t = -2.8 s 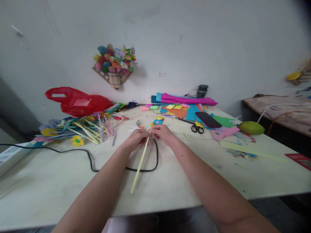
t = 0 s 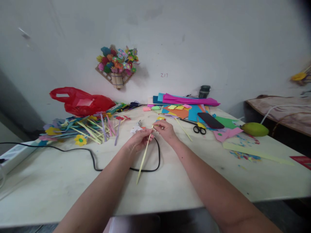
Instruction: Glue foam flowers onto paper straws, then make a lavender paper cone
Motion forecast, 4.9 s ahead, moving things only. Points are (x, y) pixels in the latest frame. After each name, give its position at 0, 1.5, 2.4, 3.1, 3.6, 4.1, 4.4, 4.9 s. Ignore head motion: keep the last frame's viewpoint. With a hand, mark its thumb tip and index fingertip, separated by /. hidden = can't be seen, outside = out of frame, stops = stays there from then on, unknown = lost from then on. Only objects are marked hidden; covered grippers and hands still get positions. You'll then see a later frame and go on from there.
pale yellow paper straw: (145, 155) (142, 146) (145, 154) (147, 157) (147, 157) (147, 155) (145, 155) (143, 149)
left hand: (152, 130)/(152, 131) (152, 127)/(155, 129) (150, 128)/(151, 128) (153, 130)/(154, 131) (153, 130)/(154, 131) (152, 130)/(153, 130) (152, 129)/(153, 129) (146, 125)/(147, 125)
right hand: (155, 126)/(154, 125) (156, 124)/(153, 124) (170, 119)/(168, 117) (166, 119)/(166, 121) (165, 120)/(165, 121) unknown

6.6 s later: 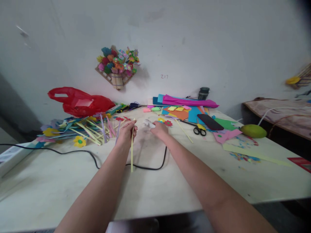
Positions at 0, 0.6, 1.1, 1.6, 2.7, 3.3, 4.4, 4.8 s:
white hot glue gun with black cord: (150, 125) (166, 123) (166, 124) (165, 125) (165, 125) (166, 122) (147, 130) (153, 132)
left hand: (136, 122)/(136, 121) (146, 128)/(145, 130) (146, 129)/(145, 132) (146, 130)/(145, 132) (146, 129)/(145, 132) (144, 127)/(143, 130) (146, 125)/(146, 127) (148, 128)/(148, 130)
right hand: (149, 130)/(152, 126) (159, 125)/(161, 128) (160, 126)/(162, 131) (160, 127)/(163, 133) (159, 128)/(164, 133) (161, 123)/(164, 127) (149, 133)/(148, 129) (161, 123)/(161, 124)

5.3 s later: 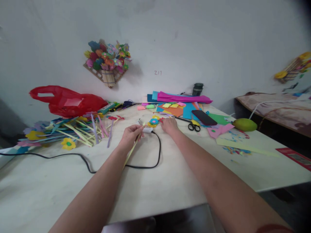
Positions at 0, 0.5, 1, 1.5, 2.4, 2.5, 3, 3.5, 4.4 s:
red foam flower with green center: (161, 120) (164, 116) (149, 120) (146, 121) (145, 122) (146, 122) (145, 122) (144, 124) (142, 123)
right hand: (162, 123)/(164, 123) (167, 117)/(165, 118) (154, 120)/(154, 120) (151, 122)/(152, 122) (151, 123)/(149, 122) (151, 123)/(149, 123) (150, 123)/(150, 123) (149, 125)/(147, 125) (148, 125)/(143, 124)

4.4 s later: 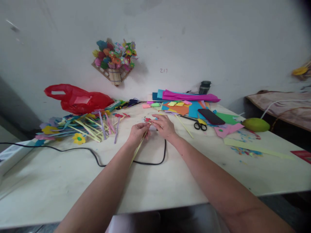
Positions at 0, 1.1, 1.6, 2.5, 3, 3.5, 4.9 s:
right hand: (154, 123)/(149, 121) (157, 127)/(151, 116) (157, 126)/(151, 117) (153, 124)/(149, 120) (154, 122)/(153, 128) stops

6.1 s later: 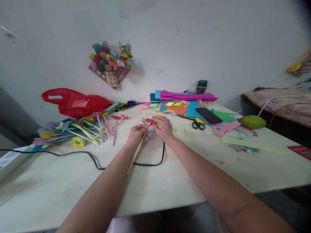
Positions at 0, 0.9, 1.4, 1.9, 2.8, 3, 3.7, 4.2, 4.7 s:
pale yellow paper straw: (138, 148) (136, 148) (135, 143) (136, 139) (140, 123) (142, 122) (112, 125) (113, 125) (110, 128)
red foam flower with green center: (150, 122) (146, 118) (138, 114) (136, 111) (139, 98) (142, 97) (112, 107) (123, 118) (118, 118)
left hand: (150, 126)/(148, 129) (146, 124)/(144, 126) (138, 119)/(139, 121) (137, 118)/(138, 121) (142, 121)/(141, 123) (144, 122)/(143, 124) (115, 125)/(114, 125) (114, 125)/(111, 126) (130, 122)/(129, 124)
right hand: (154, 124)/(150, 120) (154, 124)/(155, 131) (138, 141)/(143, 145) (135, 146)/(140, 149) (139, 139)/(144, 142) (140, 135)/(146, 140) (143, 139)/(145, 142) (145, 135)/(146, 139) (146, 132)/(148, 137)

